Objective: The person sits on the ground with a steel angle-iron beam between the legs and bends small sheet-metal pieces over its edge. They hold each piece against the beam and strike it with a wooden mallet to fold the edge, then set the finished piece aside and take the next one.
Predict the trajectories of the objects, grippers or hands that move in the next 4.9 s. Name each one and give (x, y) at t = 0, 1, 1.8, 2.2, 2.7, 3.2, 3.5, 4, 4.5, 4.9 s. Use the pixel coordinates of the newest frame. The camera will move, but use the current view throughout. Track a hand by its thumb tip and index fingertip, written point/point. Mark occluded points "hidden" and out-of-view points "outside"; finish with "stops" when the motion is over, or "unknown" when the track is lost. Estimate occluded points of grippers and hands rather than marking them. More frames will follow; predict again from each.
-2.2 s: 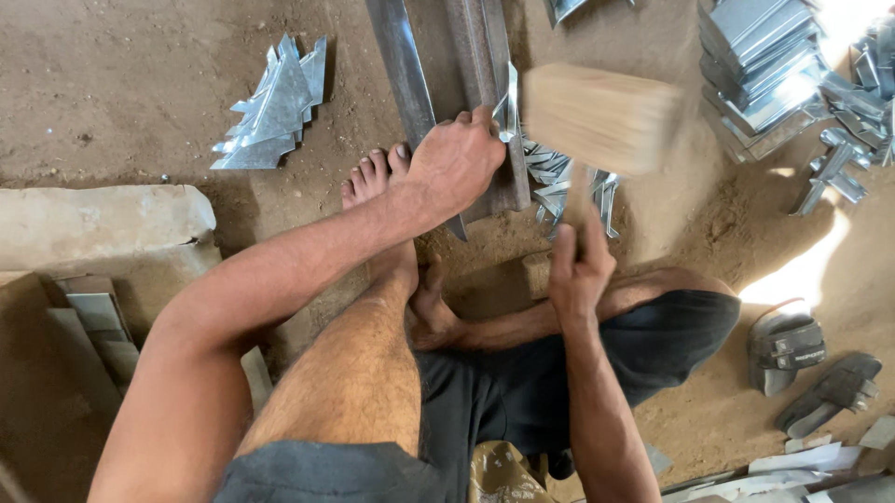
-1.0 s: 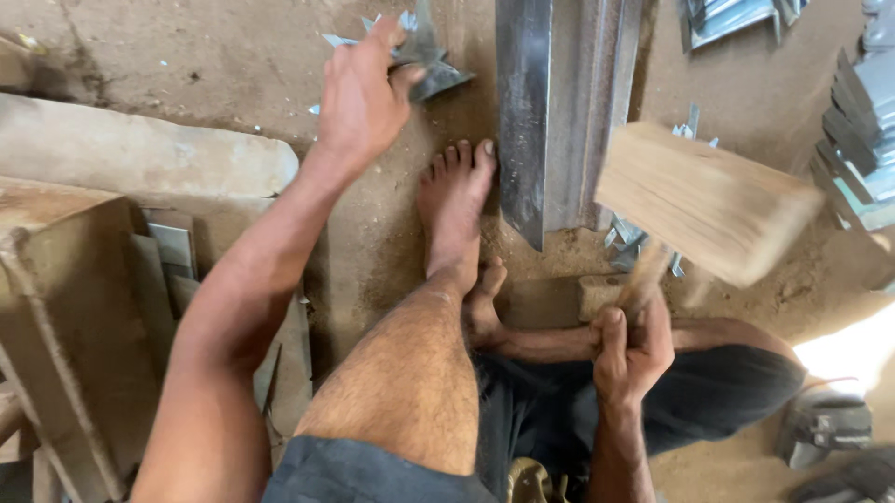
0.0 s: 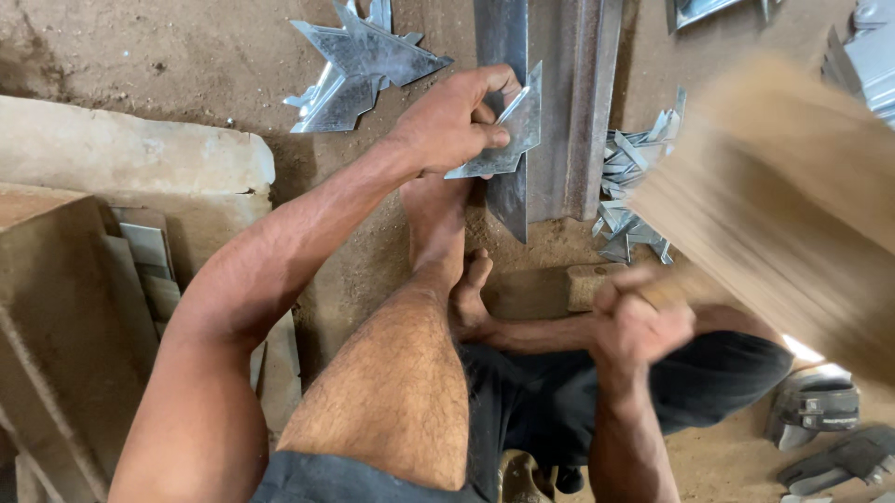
wooden mallet: (783, 217) (837, 171) (862, 229) (878, 311) (716, 107) (816, 145) (809, 124) (679, 138) (657, 205) (661, 203)
triangular sheet-metal piece: (512, 133) (514, 127) (511, 120) (513, 107) (516, 130) (584, 89) (586, 88) (579, 91) (617, 276) (553, 146)
left hand: (506, 137)/(514, 111) (506, 132)/(510, 103) (497, 132)/(486, 114) (510, 122)/(485, 107) (523, 136)/(496, 139) (580, 64)/(575, 49) (572, 64)/(569, 36) (567, 64)/(560, 46) (577, 309)/(584, 286) (553, 159)/(534, 156)
right hand: (638, 283)/(613, 291) (671, 293)/(630, 299) (679, 263)/(623, 267) (739, 313)/(654, 291) (628, 242)/(598, 259) (685, 281)/(684, 256) (670, 266)/(668, 240) (623, 276)/(628, 258) (608, 301)/(609, 281) (609, 266)/(653, 240)

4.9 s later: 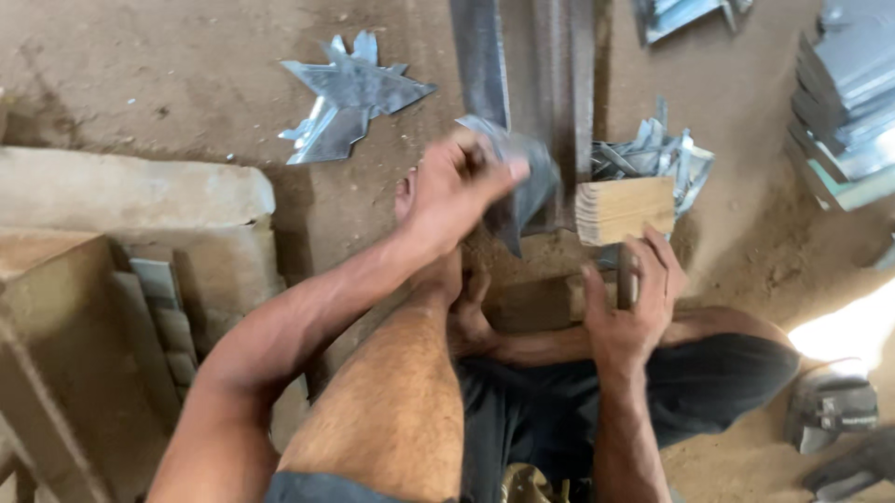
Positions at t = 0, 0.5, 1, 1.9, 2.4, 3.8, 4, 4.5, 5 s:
wooden mallet: (625, 210) (728, 226) (592, 156) (833, 207) (598, 102) (741, 99) (701, 136) (702, 129) (660, 131)
triangular sheet-metal piece: (520, 165) (491, 111) (487, 108) (493, 112) (486, 105) (492, 109) (597, 127) (568, 122) (570, 116)
left hand: (523, 176)/(506, 175) (468, 99)/(469, 109) (471, 100)/(469, 110) (475, 99)/(472, 109) (475, 99)/(478, 100) (506, 120)/(477, 80) (564, 129)/(585, 95) (530, 164)/(533, 149) (533, 161)/(535, 146)
right hand: (585, 270)/(620, 245) (620, 298)/(626, 294) (584, 271)/(597, 270) (659, 285)/(623, 282) (624, 233)/(587, 249) (640, 232)/(602, 246) (626, 244)/(609, 240) (625, 248)/(615, 236) (614, 249)/(621, 237)

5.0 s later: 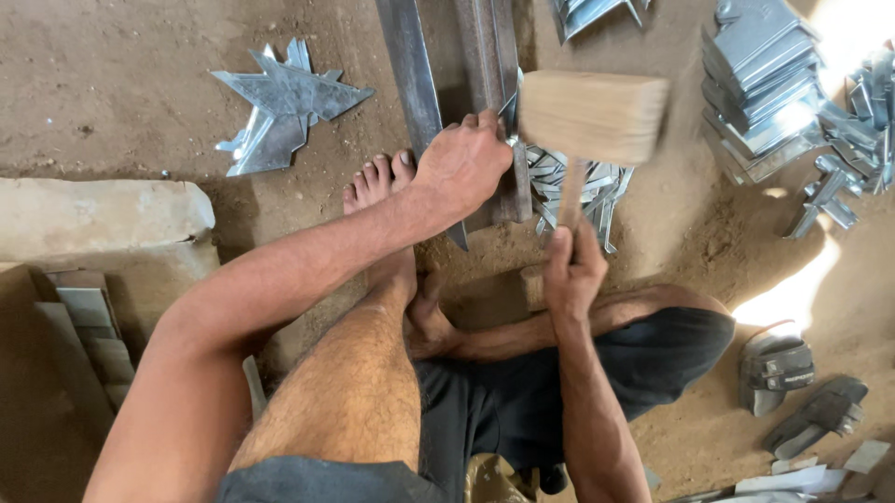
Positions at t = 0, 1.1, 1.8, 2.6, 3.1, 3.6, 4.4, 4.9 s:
wooden mallet: (592, 119) (541, 192) (600, 150) (667, 142) (637, 127) (534, 116) (533, 107) (769, 95)
triangular sheet-metal piece: (296, 92) (336, 94) (451, 143) (444, 143) (447, 143) (434, 153) (438, 148) (446, 131)
left hand: (481, 157)/(481, 142) (330, 94)/(346, 60) (443, 155)/(447, 127) (443, 144)/(447, 117) (439, 145)/(443, 120) (442, 139)/(441, 101) (442, 139)/(439, 128) (444, 140)/(422, 131)
right hand: (563, 232)/(569, 221) (532, 288)/(523, 287) (569, 275)/(562, 271) (598, 285)/(573, 280) (580, 247)/(562, 260) (575, 241)/(569, 257) (573, 252)/(568, 242) (662, 246)/(605, 258)

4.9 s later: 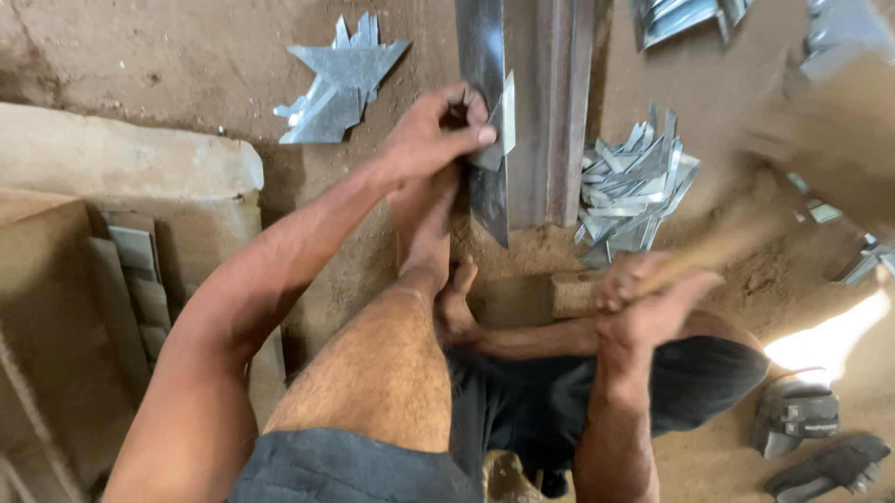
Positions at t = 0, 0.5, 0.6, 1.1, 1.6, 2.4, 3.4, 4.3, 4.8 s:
wooden mallet: (832, 140) (596, 108) (687, 104) (788, 156) (652, 124) (624, 193) (691, 162) (717, 145) (649, 102)
triangular sheet-metal piece: (499, 130) (493, 137) (495, 142) (552, 103) (547, 96) (564, 254) (496, 83) stops
left hand: (493, 137)/(473, 126) (497, 136)/(474, 138) (503, 159)/(479, 151) (537, 73)/(537, 65) (523, 72)/(524, 66) (547, 270)/(547, 244) (478, 79)/(468, 81) stops
right hand: (694, 273)/(634, 276) (584, 229)/(567, 249) (604, 241)/(580, 263) (653, 286)/(649, 264) (609, 262)/(602, 258) (573, 276)/(565, 275) (601, 277)/(599, 277) (607, 251)/(603, 265) (614, 246)/(588, 268)

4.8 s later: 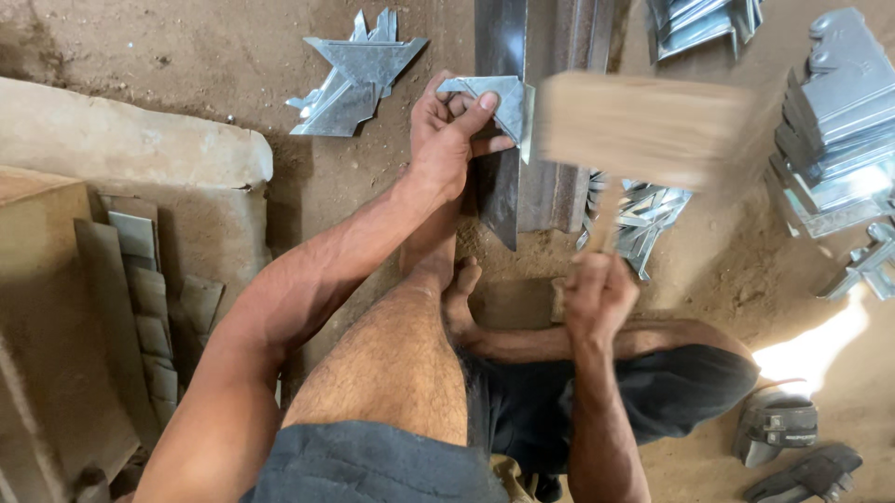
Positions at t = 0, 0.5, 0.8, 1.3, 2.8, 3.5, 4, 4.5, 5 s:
wooden mallet: (640, 130) (714, 155) (869, 251) (859, 207) (673, 155) (697, 157) (526, 228) (524, 161) (550, 144)
triangular sheet-metal piece: (508, 105) (508, 103) (511, 106) (509, 106) (578, 127) (577, 125) hidden hidden hidden
left hand: (491, 99)/(475, 99) (488, 98)/(475, 91) (506, 110)/(483, 65) (513, 114)/(482, 71) (530, 168)/(534, 156) (527, 170)/(537, 156) (445, 144)/(454, 116) (462, 134)/(467, 113) (476, 140)/(480, 121)
right hand: (605, 256)/(580, 275) (616, 262)/(590, 274) (719, 347)/(676, 334) (660, 283)/(615, 267) (613, 266)/(639, 246) (628, 264)/(638, 247) (524, 326)/(556, 304) (515, 290)/(551, 264) (536, 278)/(574, 252)

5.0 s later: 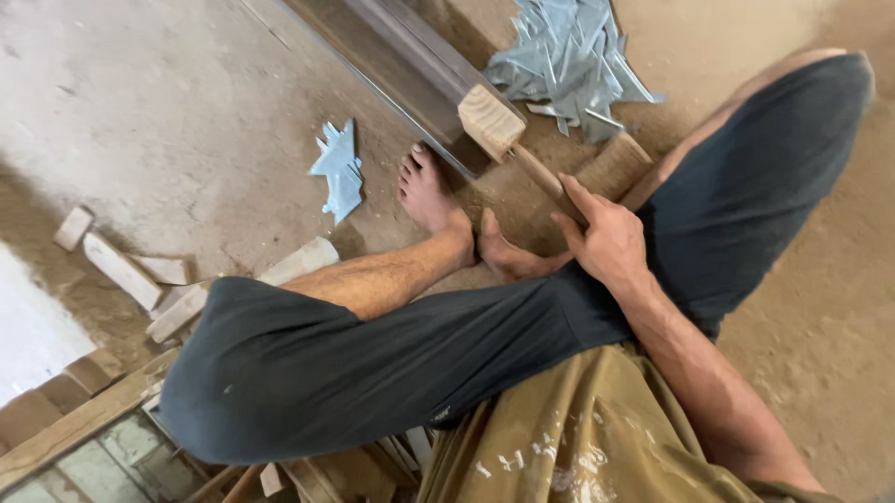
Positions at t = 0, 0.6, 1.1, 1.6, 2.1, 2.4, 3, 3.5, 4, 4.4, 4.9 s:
wooden mallet: (491, 122) (475, 132) (475, 121) (475, 121) (475, 121) (475, 121) (500, 114) (513, 108) outside outside outside
triangular sheet-metal piece: (336, 154) (336, 154) (336, 154) (336, 154) (336, 154) (336, 154) (336, 154) (349, 114) (419, 84) (432, 92) (420, 89)
small wooden block: (613, 166) (613, 166) (613, 166) (603, 94) (652, 88) stops
left hand: (449, 166)/(441, 153) (453, 155)/(446, 144) (458, 147)/(451, 138) (455, 151)/(449, 144) (451, 138)/(445, 135) (452, 136)/(448, 135) (358, 122)/(307, 79) (366, 127)/(357, 106) (425, 97)/(414, 73) (435, 99)/(414, 64) (426, 101)/(415, 78)
right hand: (556, 216)/(565, 173) (570, 223)/(575, 186) (673, 227)/(678, 218) (650, 222)/(654, 209) (730, 160)/(747, 142) (687, 91)/(710, 54) (547, 173)/(557, 138) (569, 181)/(588, 152) (569, 105)/(577, 112) (560, 103)/(566, 113) (539, 74)/(546, 110)

